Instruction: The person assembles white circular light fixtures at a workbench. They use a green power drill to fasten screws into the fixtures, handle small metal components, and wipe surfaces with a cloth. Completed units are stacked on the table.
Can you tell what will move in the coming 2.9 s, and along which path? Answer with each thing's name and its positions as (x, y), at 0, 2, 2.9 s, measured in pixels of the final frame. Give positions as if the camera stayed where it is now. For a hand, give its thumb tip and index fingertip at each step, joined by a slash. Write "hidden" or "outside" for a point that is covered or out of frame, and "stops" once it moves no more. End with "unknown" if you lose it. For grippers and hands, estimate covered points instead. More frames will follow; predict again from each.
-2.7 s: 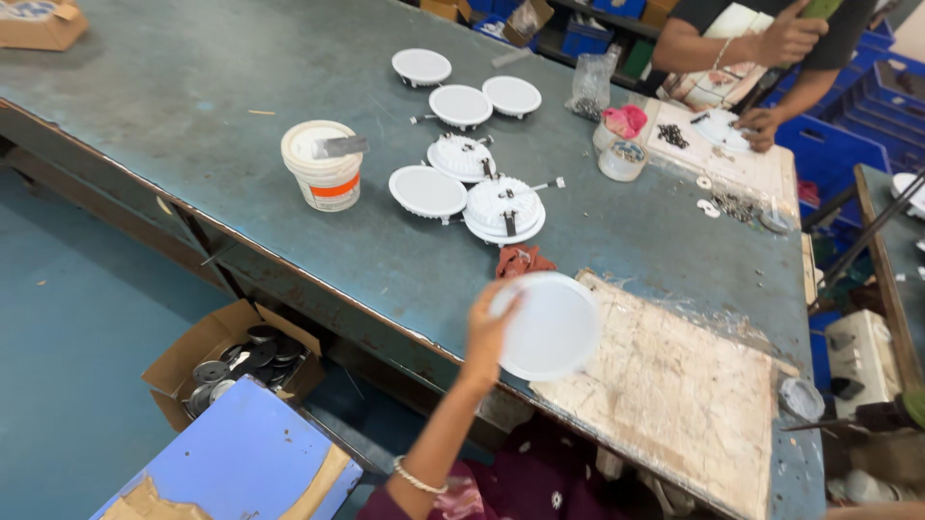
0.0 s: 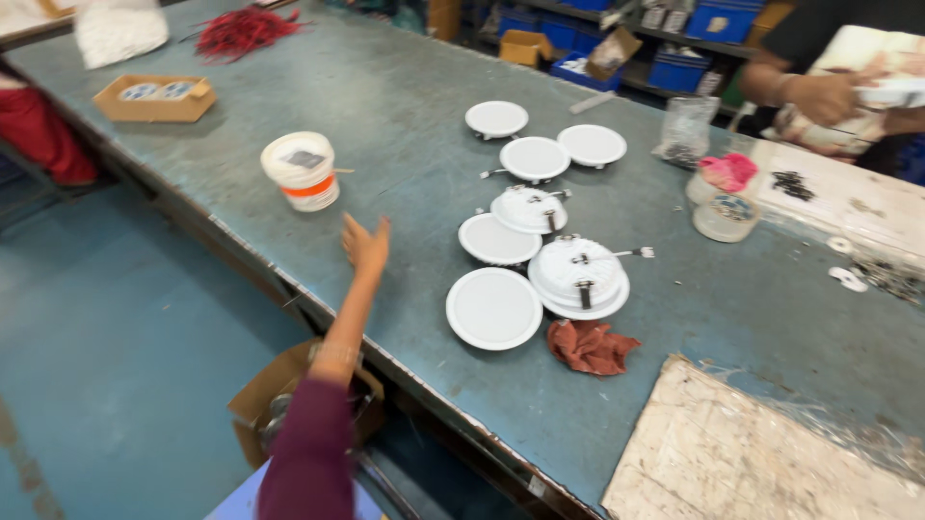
right hand: (754, 491)/(758, 494) outside outside

